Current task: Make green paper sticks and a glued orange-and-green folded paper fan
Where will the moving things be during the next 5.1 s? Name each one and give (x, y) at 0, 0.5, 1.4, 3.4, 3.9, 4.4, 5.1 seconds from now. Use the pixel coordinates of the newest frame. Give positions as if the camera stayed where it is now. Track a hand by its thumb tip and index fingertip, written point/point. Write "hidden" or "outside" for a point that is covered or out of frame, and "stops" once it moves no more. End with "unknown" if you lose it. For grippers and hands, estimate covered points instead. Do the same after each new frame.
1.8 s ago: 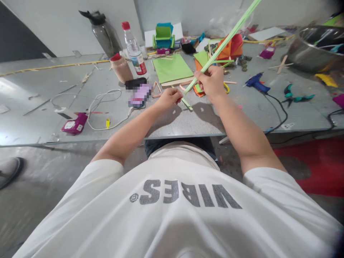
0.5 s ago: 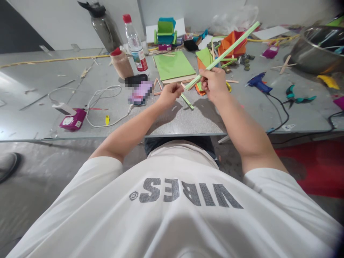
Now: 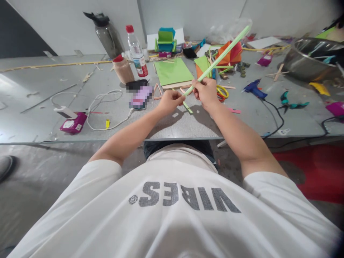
long green paper stick: (216, 62) (200, 75) (191, 93) (187, 109) stops
left hand: (184, 97)/(182, 102) (186, 99)/(183, 106) (170, 109)/(170, 109) (254, 136)/(286, 129) (257, 98)/(262, 107) (222, 124)/(226, 142) (182, 104)/(182, 110)

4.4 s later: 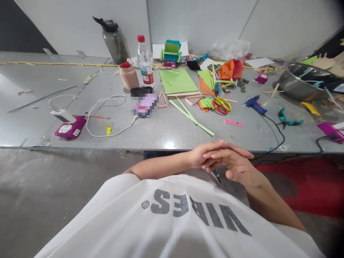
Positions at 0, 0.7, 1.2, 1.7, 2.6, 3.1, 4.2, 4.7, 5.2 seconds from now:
red and yellow scissors: (220, 104) (220, 104) (220, 104) (220, 104) (217, 96) (219, 101) (214, 102) stops
folded green paper: (206, 102) (206, 102) (206, 102) (206, 102) (206, 102) (212, 107) (204, 103) stops
wooden stick triangle: (192, 100) (192, 100) (192, 100) (192, 100) (192, 100) (192, 100) (202, 92) (204, 89) (193, 102)
left hand: (232, 140)/(234, 158) (193, 117)/(191, 123) (178, 118)/(181, 120) (178, 121)/(180, 120) (207, 110)/(208, 104) (211, 112)/(211, 106) (194, 95)/(199, 94) (189, 96)/(191, 96) (183, 102)/(188, 95)
right hand: (223, 176)/(211, 158) (223, 109)/(219, 106) (212, 111)/(203, 105) (209, 110)/(206, 104) (216, 115)/(212, 110) (221, 112)/(222, 102) (214, 110)/(212, 103) stops

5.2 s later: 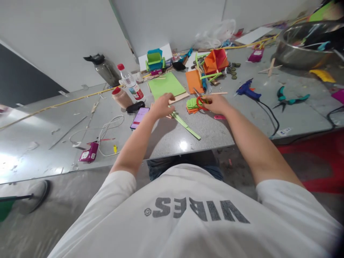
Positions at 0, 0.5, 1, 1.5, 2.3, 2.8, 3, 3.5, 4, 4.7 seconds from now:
red and yellow scissors: (201, 100) (203, 99) (202, 98) (203, 95) (198, 103) (199, 95) (200, 95) (194, 106) (182, 112) (182, 112)
folded orange paper: (192, 110) (194, 108) (193, 107) (190, 104) (188, 111) (182, 102) (173, 98) (153, 97) (170, 111) (176, 114)
folded green paper: (192, 104) (194, 103) (193, 101) (195, 98) (194, 106) (195, 102) (197, 103) (201, 103) (215, 113) (222, 92)
wooden stick triangle: (170, 115) (161, 110) stops
left hand: (172, 109)/(175, 100) (190, 111)/(190, 96) (188, 111)/(188, 92) (189, 106)/(188, 85) (187, 109)/(186, 106) (178, 100)/(179, 92) (170, 93)/(168, 86) (145, 91)/(142, 93) (161, 112)/(162, 107) (171, 122)/(174, 120)
right hand: (203, 106)/(200, 99) (203, 104)/(200, 100) (203, 104)/(202, 99) (204, 101)/(204, 95) (201, 107)/(199, 101) (201, 101)/(201, 100) (203, 101)/(201, 99) (200, 113)/(199, 104) (214, 107)/(214, 102) (227, 87)/(230, 86)

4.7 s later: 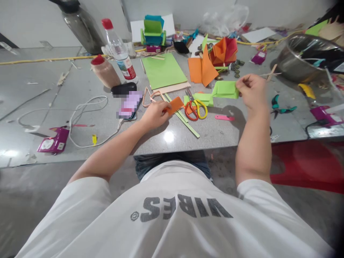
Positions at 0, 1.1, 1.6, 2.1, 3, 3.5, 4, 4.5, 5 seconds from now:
folded orange paper: (175, 106) (192, 87) (177, 104) (175, 101) (179, 103) (172, 97) stops
folded green paper: (225, 90) (176, 113) (181, 114) (179, 110) (179, 115) (176, 109) stops
blue hot glue gun: (248, 92) (248, 92) (248, 92) (245, 89) (194, 85) (203, 77) (195, 88) (188, 97) (194, 91)
left hand: (167, 114)/(171, 112) (169, 115)/(171, 104) (174, 108)/(170, 111) (172, 104)/(165, 104) (174, 105)/(171, 113) (169, 105)/(168, 109) stops
right hand: (232, 84)/(236, 85) (194, 82)/(199, 86) (184, 94)/(188, 96) (245, 98)/(248, 94) (180, 102)/(188, 96) (196, 85)/(194, 91) unknown

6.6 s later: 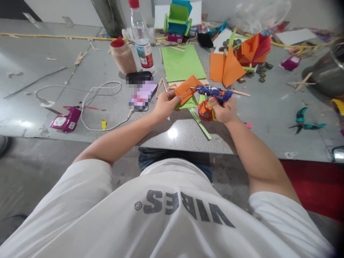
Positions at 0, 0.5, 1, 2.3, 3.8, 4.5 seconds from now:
folded orange paper: (187, 89) (188, 89) (190, 90) (186, 94) (188, 99) (182, 98)
folded green paper: (189, 103) (189, 103) (191, 104) (200, 96) (195, 98) (190, 100)
blue hot glue gun: (215, 93) (241, 93) (260, 93) (260, 98) stops
left hand: (181, 98)/(183, 100) (182, 98)/(183, 100) (184, 99)/(184, 102) (182, 104)/(176, 107) (189, 112)/(184, 113) (190, 95)/(186, 99)

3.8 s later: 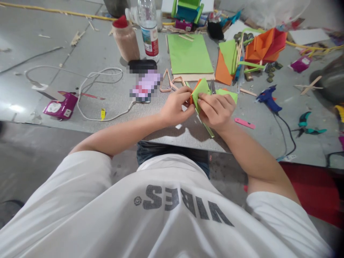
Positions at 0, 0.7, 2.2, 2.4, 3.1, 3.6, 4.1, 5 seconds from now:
folded orange paper: (194, 93) (189, 92) (206, 103) (207, 105) (204, 105) (205, 103) (203, 102) (199, 98)
folded green paper: (202, 93) (197, 94) (204, 105) (204, 107) (201, 106) (200, 104) (198, 104) (189, 96)
left hand: (194, 108)/(189, 108) (199, 90)/(192, 94) (197, 105)/(195, 106) (197, 105)/(195, 106) (195, 107)/(193, 107) (192, 110)/(190, 110) (192, 110)/(188, 111) (201, 111)/(197, 88)
right hand: (196, 108)/(193, 102) (192, 111)/(192, 111) (200, 110)/(201, 106) (198, 111)/(200, 105) (196, 112)/(200, 108) (196, 106)/(201, 109) (193, 107)/(198, 108) (197, 108)/(202, 105)

